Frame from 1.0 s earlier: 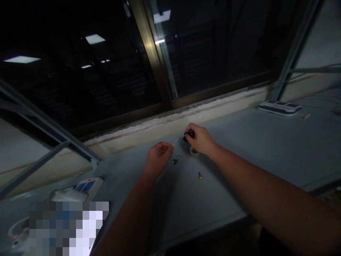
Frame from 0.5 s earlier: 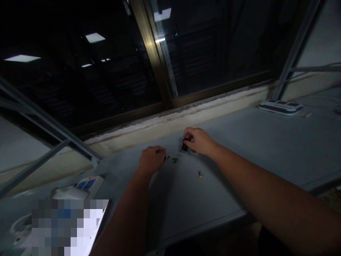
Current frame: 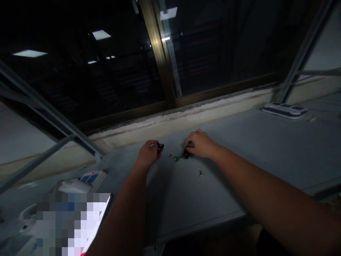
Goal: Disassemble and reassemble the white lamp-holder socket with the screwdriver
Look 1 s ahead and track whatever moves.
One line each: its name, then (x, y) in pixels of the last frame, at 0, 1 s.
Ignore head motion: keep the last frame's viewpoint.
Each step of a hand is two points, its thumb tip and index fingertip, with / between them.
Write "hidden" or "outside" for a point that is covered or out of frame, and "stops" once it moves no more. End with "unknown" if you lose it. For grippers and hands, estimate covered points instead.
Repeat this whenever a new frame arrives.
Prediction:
small brass contact terminal: (201, 174) (182, 163)
right hand: (187, 148)/(186, 148) (187, 166)/(186, 167)

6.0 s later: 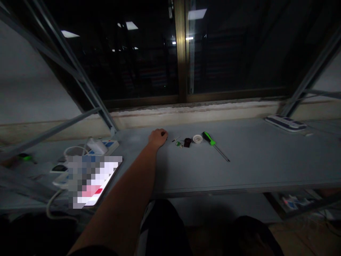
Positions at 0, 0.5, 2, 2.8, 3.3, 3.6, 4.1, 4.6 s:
black socket core half (base): (163, 134) (164, 134) (170, 130) (175, 132) (180, 133) (182, 134) (181, 133) (167, 124)
left hand: (167, 134)/(167, 134) (169, 136)/(168, 133) (171, 132)/(172, 127) (176, 133)/(178, 129) (181, 136)/(182, 127) (184, 140)/(186, 130) (185, 138)/(187, 131) (171, 123)/(169, 119)

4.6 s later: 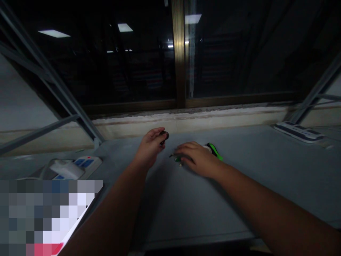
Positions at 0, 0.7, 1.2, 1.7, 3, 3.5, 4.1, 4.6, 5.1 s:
black socket core half (base): (164, 137) (177, 146) (180, 146) (183, 147) stops
green switch piece: (178, 160) (191, 143) (189, 143) (190, 144) (189, 147) stops
left hand: (169, 135)/(166, 130) (180, 145)/(177, 140) (185, 148)/(182, 142) (186, 152)/(184, 142) (188, 151)/(187, 144) (188, 150)/(187, 141) (186, 147)/(185, 143) (187, 149)/(186, 143) (188, 151)/(187, 144)
right hand: (182, 158)/(174, 155) (189, 147)/(188, 142) (190, 143)/(188, 139) (190, 144)/(193, 145) (190, 149)/(191, 148) (188, 147)/(186, 146) (189, 147)/(184, 146) (188, 150)/(187, 149) (189, 150)/(189, 150)

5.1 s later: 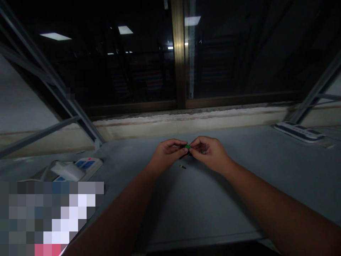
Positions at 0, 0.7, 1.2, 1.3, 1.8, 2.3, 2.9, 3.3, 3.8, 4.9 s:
black socket core half (base): (184, 150) (183, 150) (170, 140) (169, 140) (173, 140) (172, 141) (173, 143) (173, 144) (176, 144) (184, 146)
green switch piece: (188, 146) (187, 146) (177, 142) (176, 141) (168, 138) (168, 140) (167, 143) hidden hidden (178, 146)
small brass contact terminal: (183, 167) (183, 167) (183, 167) (183, 167) (183, 167) (183, 167) (183, 167) (183, 167) (183, 171) (192, 145)
left hand: (189, 151)/(187, 144) (189, 150)/(185, 147) (168, 134)/(161, 139) (166, 134)/(160, 139) (170, 139)/(171, 134) (171, 141)/(170, 136) (174, 144)/(172, 139) (174, 143)/(171, 139) (174, 143)/(174, 140) (186, 153)/(183, 142)
right hand: (190, 151)/(190, 150) (189, 150)/(188, 148) (187, 161)/(184, 158) (185, 166)/(180, 161) (186, 170)/(184, 166) (197, 155)/(192, 153) (196, 157)/(193, 154) (190, 162)/(188, 159) (188, 171)/(187, 172) (193, 148)/(192, 146)

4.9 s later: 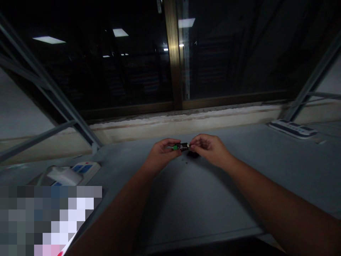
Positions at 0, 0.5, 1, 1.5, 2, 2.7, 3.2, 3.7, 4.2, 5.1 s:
black socket core half (base): (182, 146) (181, 146) (179, 147) (176, 149) (165, 141) (167, 141) (174, 148) (178, 150) stops
green switch piece: (175, 147) (175, 147) (172, 150) (169, 151) (158, 144) (161, 145) (168, 150) (172, 153) (172, 153) hidden
small brass contact terminal: (188, 146) (186, 147) (185, 149) (183, 151) hidden hidden hidden hidden hidden hidden
left hand: (184, 153)/(181, 142) (183, 151)/(180, 143) (186, 151)/(178, 146) (185, 151)/(175, 147) (174, 145)/(162, 141) (176, 145)/(171, 138) (184, 152)/(180, 145) (188, 155)/(184, 149) (188, 155)/(183, 150) (187, 151)/(184, 147)
right hand: (191, 148)/(190, 146) (190, 149)/(189, 148) (188, 152)/(188, 151) (187, 153)/(185, 152) (177, 164)/(169, 157) (178, 175)/(167, 177) (191, 147)/(191, 147) (187, 151)/(186, 150) (188, 151)/(185, 150) (186, 150)/(188, 150)

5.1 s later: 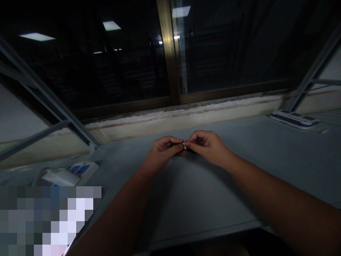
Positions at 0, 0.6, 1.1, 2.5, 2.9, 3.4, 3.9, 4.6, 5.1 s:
black socket core half (base): (178, 146) (179, 147) (175, 145) (171, 147) (171, 145) (169, 144) (172, 146) (175, 147) (179, 152)
black socket core half (cover): (191, 149) (191, 149) (191, 149) (191, 149) (192, 149) (197, 132) (196, 132) (192, 136) (181, 149)
left hand: (186, 147)/(182, 143) (182, 146)/(182, 143) (186, 148)/(181, 144) (183, 148)/(178, 145) (182, 145)/(178, 140) (180, 144)/(176, 141) (172, 134)/(178, 141) (172, 137)/(179, 141) (180, 140)/(188, 145)
right hand: (185, 145)/(187, 146) (185, 145)/(186, 145) (187, 143)/(183, 144) (189, 146)/(186, 148) (198, 152)/(194, 149) (197, 136)/(202, 135) (196, 139)/(196, 126) (196, 143)/(198, 133) (189, 154)/(187, 145)

